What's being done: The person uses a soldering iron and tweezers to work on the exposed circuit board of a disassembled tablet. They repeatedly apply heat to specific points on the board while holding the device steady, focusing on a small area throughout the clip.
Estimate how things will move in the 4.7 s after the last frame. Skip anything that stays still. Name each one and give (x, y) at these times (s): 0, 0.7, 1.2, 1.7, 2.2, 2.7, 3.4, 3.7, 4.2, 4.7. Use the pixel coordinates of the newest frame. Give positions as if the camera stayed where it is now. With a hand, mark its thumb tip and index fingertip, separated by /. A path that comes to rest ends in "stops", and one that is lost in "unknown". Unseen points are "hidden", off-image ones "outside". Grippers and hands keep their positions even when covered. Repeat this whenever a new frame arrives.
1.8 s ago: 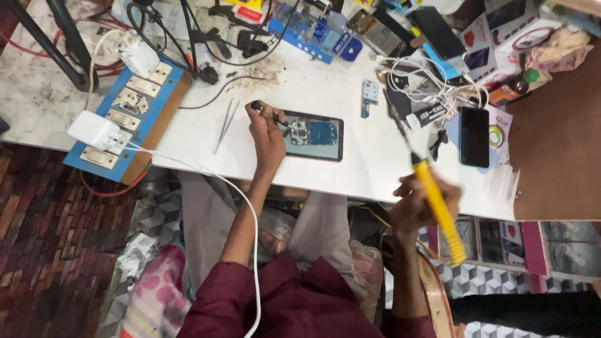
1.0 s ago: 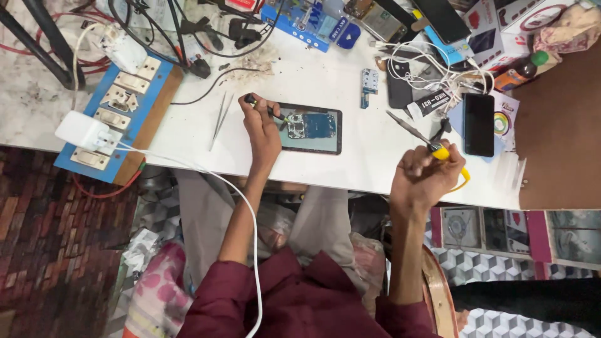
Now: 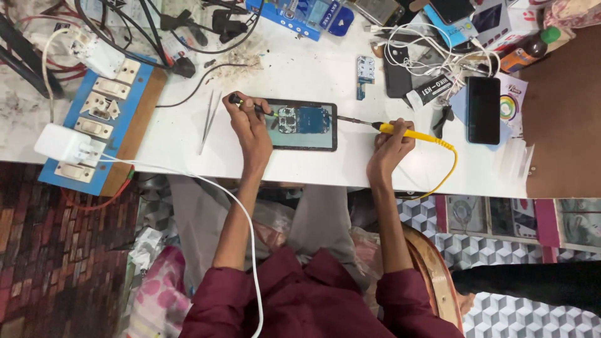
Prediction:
yellow soldering iron: (389, 129) (386, 128) (394, 125) (405, 126) (403, 127) (374, 132) (401, 130) (371, 164) (388, 137) (385, 134)
black and green screwdriver: (249, 106) (249, 107) (249, 106) (250, 105) (252, 108) (252, 108) (410, 147) (342, 153) (247, 114) (253, 106)
blue phone circuit board: (302, 120) (302, 120) (302, 120) (302, 120) (303, 127) (304, 126) (323, 141) (323, 141) (323, 141) (314, 134)
left hand: (247, 98)/(250, 100) (248, 102)/(250, 102) (248, 99)/(249, 100) (250, 102)/(250, 101) (253, 103)/(254, 107) (249, 102)/(254, 104) (413, 158)/(424, 131) (366, 165)/(375, 156) (245, 106)/(253, 102) (255, 106)/(262, 103)
right hand: (403, 118)/(392, 128) (399, 120)/(392, 131) (411, 118)/(398, 125) (410, 124)/(406, 118) (416, 129)/(408, 124) (367, 129)/(373, 125) (372, 157)/(376, 147) (369, 160)/(359, 138) (402, 128)/(390, 135) (396, 128)/(390, 137)

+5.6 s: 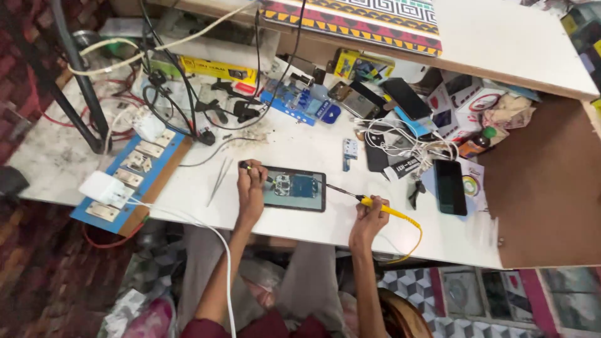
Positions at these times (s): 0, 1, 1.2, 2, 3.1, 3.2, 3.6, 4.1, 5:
blue phone circuit board: (295, 186) (300, 187) (300, 187) (300, 187) (304, 186) (305, 186) (305, 185) (310, 183) (309, 191)
left hand: (252, 166)/(259, 165) (253, 168)/(257, 167) (254, 170)/(258, 170) (255, 170)/(258, 168) (264, 167)/(266, 167) (265, 168)/(268, 168) (264, 170)/(268, 169) (267, 170)/(269, 169) (260, 174)/(261, 175)

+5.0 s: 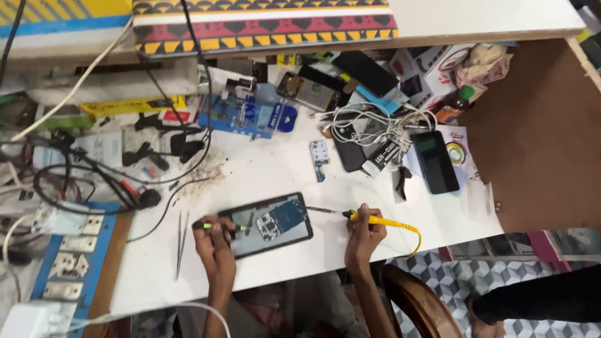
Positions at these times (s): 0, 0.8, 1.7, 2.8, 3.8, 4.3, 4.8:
yellow soldering iron: (359, 217) (357, 215) (353, 219) (351, 220) (349, 222) (345, 222) (334, 217)
blue phone circuit board: (281, 221) (280, 221) (275, 221) (270, 226) stops
right hand: (365, 206)/(360, 219) (362, 206)/(361, 217) (356, 208)/(354, 216) (353, 210)/(354, 218) (348, 211)/(351, 220) (339, 212)/(348, 223) (325, 203)/(335, 224)

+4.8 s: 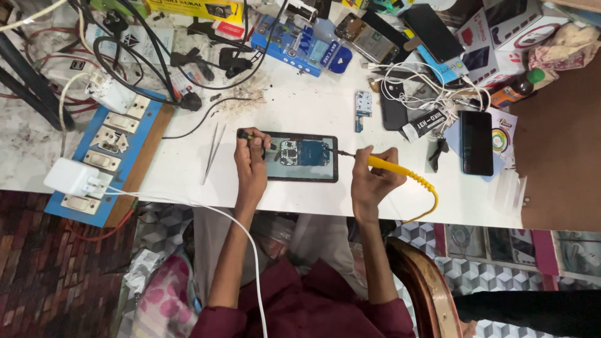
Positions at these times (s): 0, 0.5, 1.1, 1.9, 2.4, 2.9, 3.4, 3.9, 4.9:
yellow soldering iron: (372, 161) (395, 171) (385, 171) stops
right hand: (367, 145)/(372, 167) (402, 159)/(397, 172) (391, 162)/(388, 172) (390, 161)/(388, 171) (388, 160)/(386, 170) stops

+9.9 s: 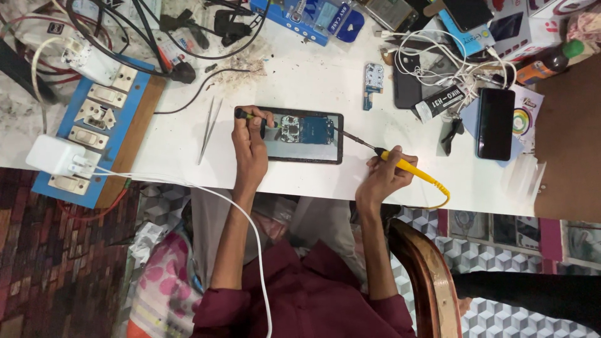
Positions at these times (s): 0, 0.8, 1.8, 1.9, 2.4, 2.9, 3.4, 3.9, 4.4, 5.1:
yellow soldering iron: (391, 157) (379, 163) (366, 128) (366, 127) (397, 146) (393, 151) (391, 152) (392, 153) (391, 151) (386, 153)
right hand: (400, 148)/(394, 158) (383, 151)/(385, 161) (354, 117)/(360, 119) (352, 126)/(364, 111) (408, 137)/(400, 146) (403, 144)/(395, 151) (397, 142)/(394, 151) (401, 144)/(395, 152) (399, 141)/(393, 150) (390, 142)/(390, 152)

